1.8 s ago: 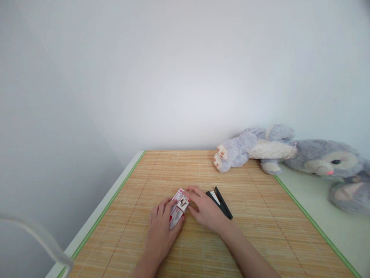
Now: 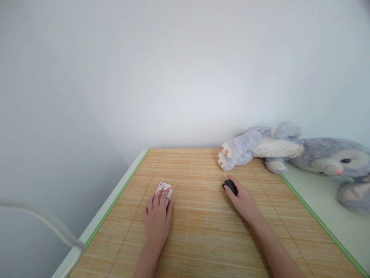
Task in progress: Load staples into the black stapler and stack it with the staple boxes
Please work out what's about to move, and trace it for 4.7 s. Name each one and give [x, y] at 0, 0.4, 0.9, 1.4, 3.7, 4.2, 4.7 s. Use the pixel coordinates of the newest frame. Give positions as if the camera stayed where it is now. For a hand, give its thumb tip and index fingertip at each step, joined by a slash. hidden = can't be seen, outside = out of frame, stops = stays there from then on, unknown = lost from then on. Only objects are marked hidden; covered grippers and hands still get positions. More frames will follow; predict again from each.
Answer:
black stapler: [231, 188] [231, 188] [198, 198] [168, 199] stops
left hand: [169, 202]/[168, 190] [170, 200]/[169, 189] [163, 198]/[164, 188] [160, 197]/[164, 188] unknown
right hand: [227, 187]/[228, 176] [228, 188]/[227, 177] [200, 207]/[201, 185] [169, 217]/[169, 206] unknown

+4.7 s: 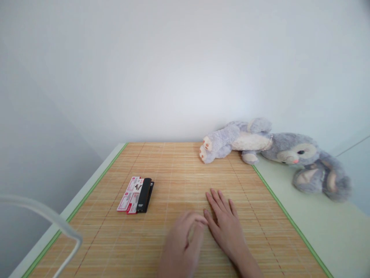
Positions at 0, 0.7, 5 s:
left hand: [197, 224]/[205, 222] [183, 212]/[182, 193] [185, 222]/[186, 201]

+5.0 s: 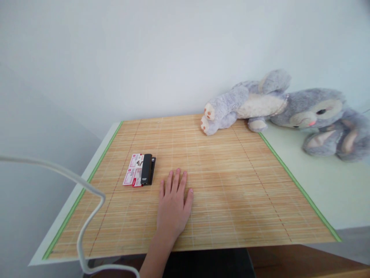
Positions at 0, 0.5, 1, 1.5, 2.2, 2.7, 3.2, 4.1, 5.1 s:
black stapler: [148, 169] [148, 169] [148, 169] [158, 153] [190, 163] [201, 163] stops
red and white staple box with grey picture: [138, 177] [138, 177] [138, 177] [138, 177] [138, 177] [138, 177] [169, 187] [197, 186] [199, 186]
left hand: [189, 190]/[188, 173] [189, 190]/[188, 173] [187, 192]/[188, 174] [186, 195]/[189, 178] [188, 184]/[185, 169] [179, 183]/[178, 167] [167, 194]/[171, 182] [195, 193]/[196, 182] [196, 192]/[196, 182]

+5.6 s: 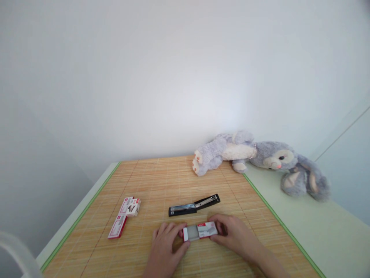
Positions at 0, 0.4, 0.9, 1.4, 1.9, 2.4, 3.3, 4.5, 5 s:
black stapler: [194, 207] [194, 207] [191, 213] [192, 225] [194, 225] [191, 224] [201, 213] [195, 218] [196, 217]
red and white staple box with grey picture: [199, 231] [197, 232] [193, 240] [193, 240] [193, 240] [193, 240] [200, 239] [186, 229] hidden
staple box with pink-bordered label: [117, 226] [117, 226] [117, 226] [117, 226] [117, 226] [117, 226] [117, 226] [140, 235] [188, 228]
left hand: [188, 242]/[189, 227] [190, 239]/[190, 225] [181, 225]/[179, 216] [183, 236]/[183, 224] [183, 235]/[182, 224] [182, 235]/[183, 223] [197, 262]/[215, 245] [144, 234]/[135, 223] [192, 247]/[178, 214]
right hand: [214, 238]/[211, 227] [204, 243]/[201, 231] [192, 227]/[190, 226] [191, 227]/[189, 224] [205, 226]/[198, 212] [203, 222]/[204, 215] [195, 208]/[202, 209] [197, 208]/[197, 216] [197, 209]/[196, 215]

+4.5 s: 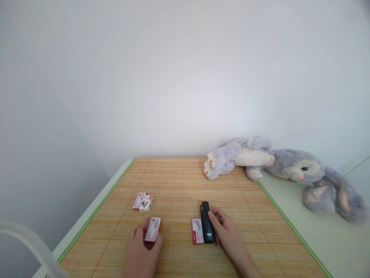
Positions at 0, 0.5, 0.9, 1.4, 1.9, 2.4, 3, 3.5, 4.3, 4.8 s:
black stapler: [206, 222] [208, 221] [207, 222] [208, 223] [207, 221] [207, 222] [207, 222] [208, 223] [237, 220] [261, 218]
small white box with black picture: [146, 204] [146, 204] [146, 204] [146, 204] [146, 204] [146, 204] [164, 204] [198, 209] [224, 208] [245, 206]
staple box with pink-bordered label: [153, 230] [199, 231] [199, 229] [251, 220] stops
staple box with pink-bordered label: [139, 201] [139, 201] [139, 201] [139, 201] [189, 225] [199, 227] [199, 228] [199, 229] [229, 225] [254, 224]
left hand: [157, 230]/[149, 218] [203, 251]/[190, 215] [203, 249]/[204, 212] [136, 206]/[143, 190] [180, 237]/[185, 210] [199, 245]/[203, 213] [164, 199]/[162, 197] [196, 203]/[197, 200] [228, 220]/[217, 205] [242, 225]/[238, 203]
right hand: [210, 212]/[209, 220] [210, 213]/[208, 219] [210, 213]/[208, 222] [210, 214]/[210, 223] [210, 214]/[208, 221] [210, 215]/[207, 221] [209, 216]/[206, 215] [206, 245]/[210, 216] [238, 243]/[233, 212] [259, 239]/[256, 211]

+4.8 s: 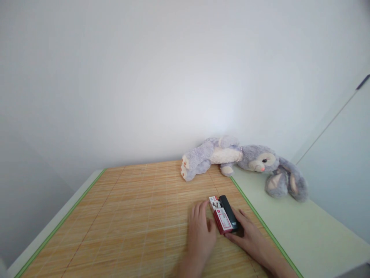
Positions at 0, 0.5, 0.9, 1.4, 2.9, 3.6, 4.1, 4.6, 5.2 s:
staple box with pink-bordered label: [224, 220] [223, 220] [222, 221] [222, 221] [211, 245] [216, 231] [218, 220] [222, 222] [222, 221]
left hand: [212, 223]/[210, 202] [215, 233]/[213, 203] [194, 232]/[193, 207] [158, 237]/[155, 216] [211, 265]/[208, 228] [223, 244]/[215, 214] [223, 230]/[221, 211] [222, 235]/[213, 207] [221, 235]/[213, 210]
right hand: [228, 234]/[226, 207] [227, 233]/[225, 208] [232, 236]/[237, 206] [184, 241]/[182, 220] [204, 227]/[203, 213] [219, 226]/[214, 219] [243, 212]/[240, 209] [229, 233]/[228, 205] [232, 234]/[227, 207]

